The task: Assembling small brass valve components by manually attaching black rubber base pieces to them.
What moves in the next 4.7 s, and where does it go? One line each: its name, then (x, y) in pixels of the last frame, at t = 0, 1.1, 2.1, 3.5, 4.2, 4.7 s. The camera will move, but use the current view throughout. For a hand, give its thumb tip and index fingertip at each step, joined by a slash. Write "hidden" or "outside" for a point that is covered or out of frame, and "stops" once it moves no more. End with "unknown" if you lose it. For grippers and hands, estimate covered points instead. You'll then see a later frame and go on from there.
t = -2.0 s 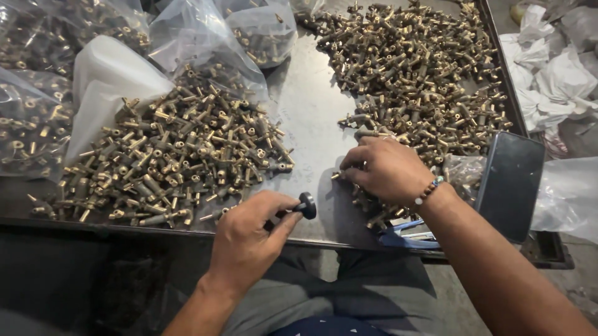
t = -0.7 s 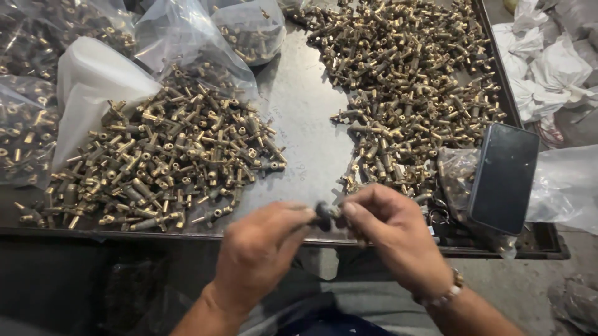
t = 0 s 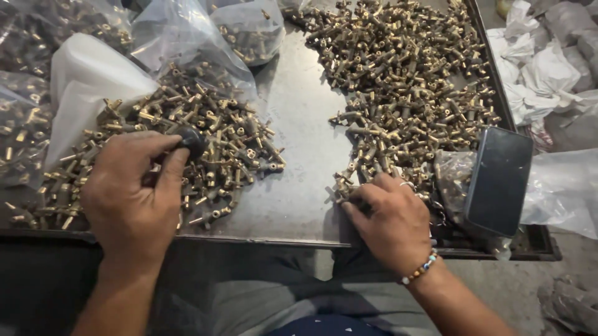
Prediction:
black round knob: (190, 142) (316, 201) (320, 233) (314, 199) (336, 222) (338, 226)
small brass valve: (346, 198) (343, 204) (339, 232) hidden hidden hidden
small brass valve: hidden hidden hidden (361, 180) (351, 222) (366, 222)
left hand: (182, 151)/(171, 144) (302, 209)/(301, 191) (307, 233)/(314, 225) (303, 210)/(300, 196) (321, 227)/(323, 211) (327, 244)/(332, 232)
right hand: (346, 208)/(356, 201) (352, 214)/(350, 199) (344, 241)/(345, 229) (372, 180)/(362, 166) (357, 230)/(347, 217) (374, 215)/(367, 231)

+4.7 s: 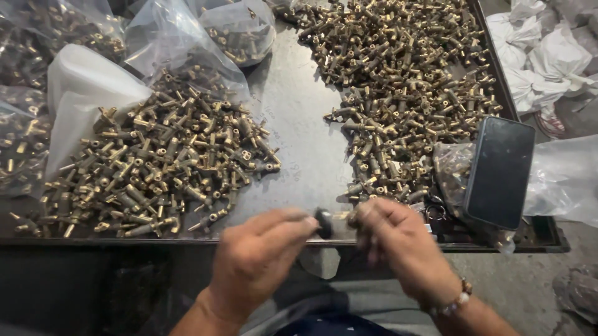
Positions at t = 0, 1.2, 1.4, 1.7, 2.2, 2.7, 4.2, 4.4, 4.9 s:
black round knob: (322, 224) (320, 198) (326, 204) (323, 220) (326, 227) (288, 210) (338, 221) (279, 197) (298, 209)
small brass valve: hidden (344, 194) (348, 201) (340, 219) (349, 226) hidden hidden hidden hidden
small brass valve: hidden hidden hidden (353, 192) (353, 192) (349, 193) (357, 221) (347, 167) hidden
small brass valve: hidden hidden hidden hidden hidden hidden (356, 172) (352, 172) (343, 171)
left hand: (312, 243)/(317, 230) (309, 212)/(306, 194) (313, 212)/(312, 197) (309, 224)/(313, 213) (311, 243)/(316, 230) (278, 223)/(271, 208) (319, 237)/(327, 223) (274, 209)/(267, 197) (287, 217)/(283, 208)
right hand: (363, 210)/(357, 227) (362, 185)/(348, 191) (361, 192)/(348, 202) (351, 222)/(347, 211) (359, 219)/(354, 234) (356, 201)/(360, 188) (361, 205)/(356, 232) (361, 177)/(345, 167) (351, 173)/(347, 167)

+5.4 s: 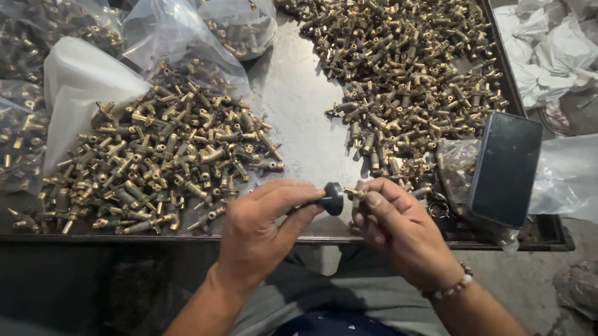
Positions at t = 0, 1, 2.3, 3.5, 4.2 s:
black round knob: (333, 199) (289, 195) (313, 198) (289, 205) (324, 200)
small brass valve: (361, 197) (364, 177) hidden hidden hidden
small brass valve: hidden hidden (340, 196) (280, 163) hidden
left hand: (317, 209)/(317, 191) (286, 212)/(283, 199) (302, 209)/(301, 198) (279, 218)/(272, 205) (312, 210)/(310, 195)
right hand: (373, 195)/(360, 196) (376, 167)/(365, 184) (351, 191)/(347, 178) (341, 173)/(340, 112) (361, 215)/(350, 200)

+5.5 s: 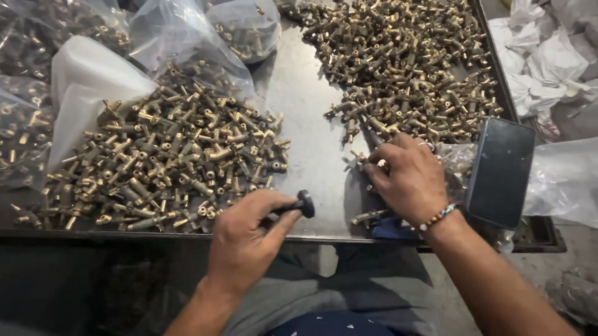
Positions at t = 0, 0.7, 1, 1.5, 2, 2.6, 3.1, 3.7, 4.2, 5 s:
black round knob: (305, 203) (336, 211) (344, 215) (294, 203) (322, 191) (325, 217) (293, 194) (310, 184) (322, 209) (301, 204)
small brass valve: (363, 161) (353, 209) (362, 216) hidden hidden hidden hidden hidden hidden hidden
small brass valve: (351, 129) (351, 129) (351, 129) (351, 134) (343, 189) (341, 215) (310, 122) hidden hidden hidden
small brass valve: hidden hidden hidden hidden (344, 110) (344, 110) (339, 147) (335, 180) (337, 206) hidden
left hand: (295, 212)/(289, 201) (325, 212)/(326, 201) (331, 224)/(334, 211) (285, 213)/(279, 202) (314, 200)/(313, 186) (314, 218)/(318, 212) (282, 203)/(275, 191) (300, 194)/(295, 180) (308, 210)/(311, 204) (293, 214)/(287, 203)
right hand: (368, 168)/(375, 161) (361, 214)/(363, 210) (367, 213)/(363, 214) (366, 122)/(351, 130) (351, 200)/(345, 192) (350, 221)/(345, 207) (341, 151)/(333, 112) (346, 184)/(342, 175) (352, 210)/(344, 198) (362, 116)/(362, 116)

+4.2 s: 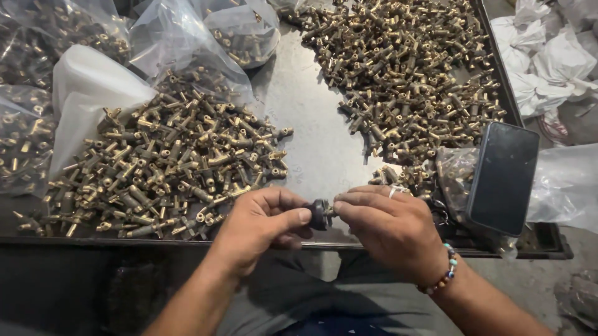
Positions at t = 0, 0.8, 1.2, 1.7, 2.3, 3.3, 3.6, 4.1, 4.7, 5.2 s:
black round knob: (319, 215) (298, 210) (307, 193) (324, 210) (317, 217) (307, 211) (310, 200) (304, 186) (337, 195) (334, 204)
small brass valve: hidden (347, 113) (341, 184) (343, 209) (341, 215) hidden hidden hidden hidden hidden
small brass valve: hidden hidden hidden hidden hidden (328, 174) (328, 174) (331, 176) (364, 194) (350, 205)
left hand: (305, 216)/(308, 210) (290, 221)/(284, 210) (298, 205)/(291, 190) (313, 219)/(312, 201) (303, 222)/(306, 215) (299, 222)/(292, 209) (302, 213)/(296, 202) (296, 195)/(292, 183) (327, 204)/(325, 188) (321, 211)/(321, 196)
right hand: (348, 216)/(340, 205) (360, 121)/(360, 121) (351, 168)/(345, 174) (354, 195)/(352, 209) (346, 217)/(340, 213) (367, 180)/(361, 161) (326, 183)/(337, 166) (347, 183)/(341, 173) (376, 202)/(367, 191) (360, 213)/(353, 199)

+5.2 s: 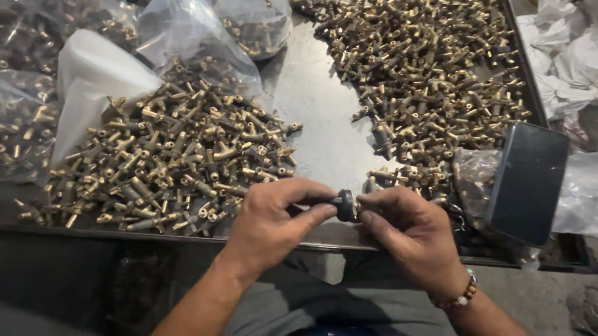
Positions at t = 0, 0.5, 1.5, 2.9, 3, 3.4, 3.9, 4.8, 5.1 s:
black round knob: (344, 205) (335, 214) (315, 200) (339, 214) (343, 211) (293, 200) (309, 198) (345, 194) (340, 202)
small brass valve: hidden hidden (378, 154) (364, 213) (359, 212) (266, 131) hidden hidden hidden
small brass valve: hidden hidden hidden (354, 149) (354, 149) (357, 146) (359, 143) (371, 192) (365, 201)
left hand: (331, 212)/(331, 196) (317, 227)/(325, 213) (306, 212)/(301, 199) (327, 220)/(332, 209) (324, 221)/(327, 208) (282, 214)/(276, 200) unknown
right hand: (370, 215)/(363, 200) (364, 216)/(353, 213) (370, 160)/(378, 144) (366, 221)/(364, 210) (368, 217)/(366, 215) (343, 141)/(339, 118) (352, 156)/(363, 136) (377, 199)/(364, 189) (369, 207)/(357, 195)

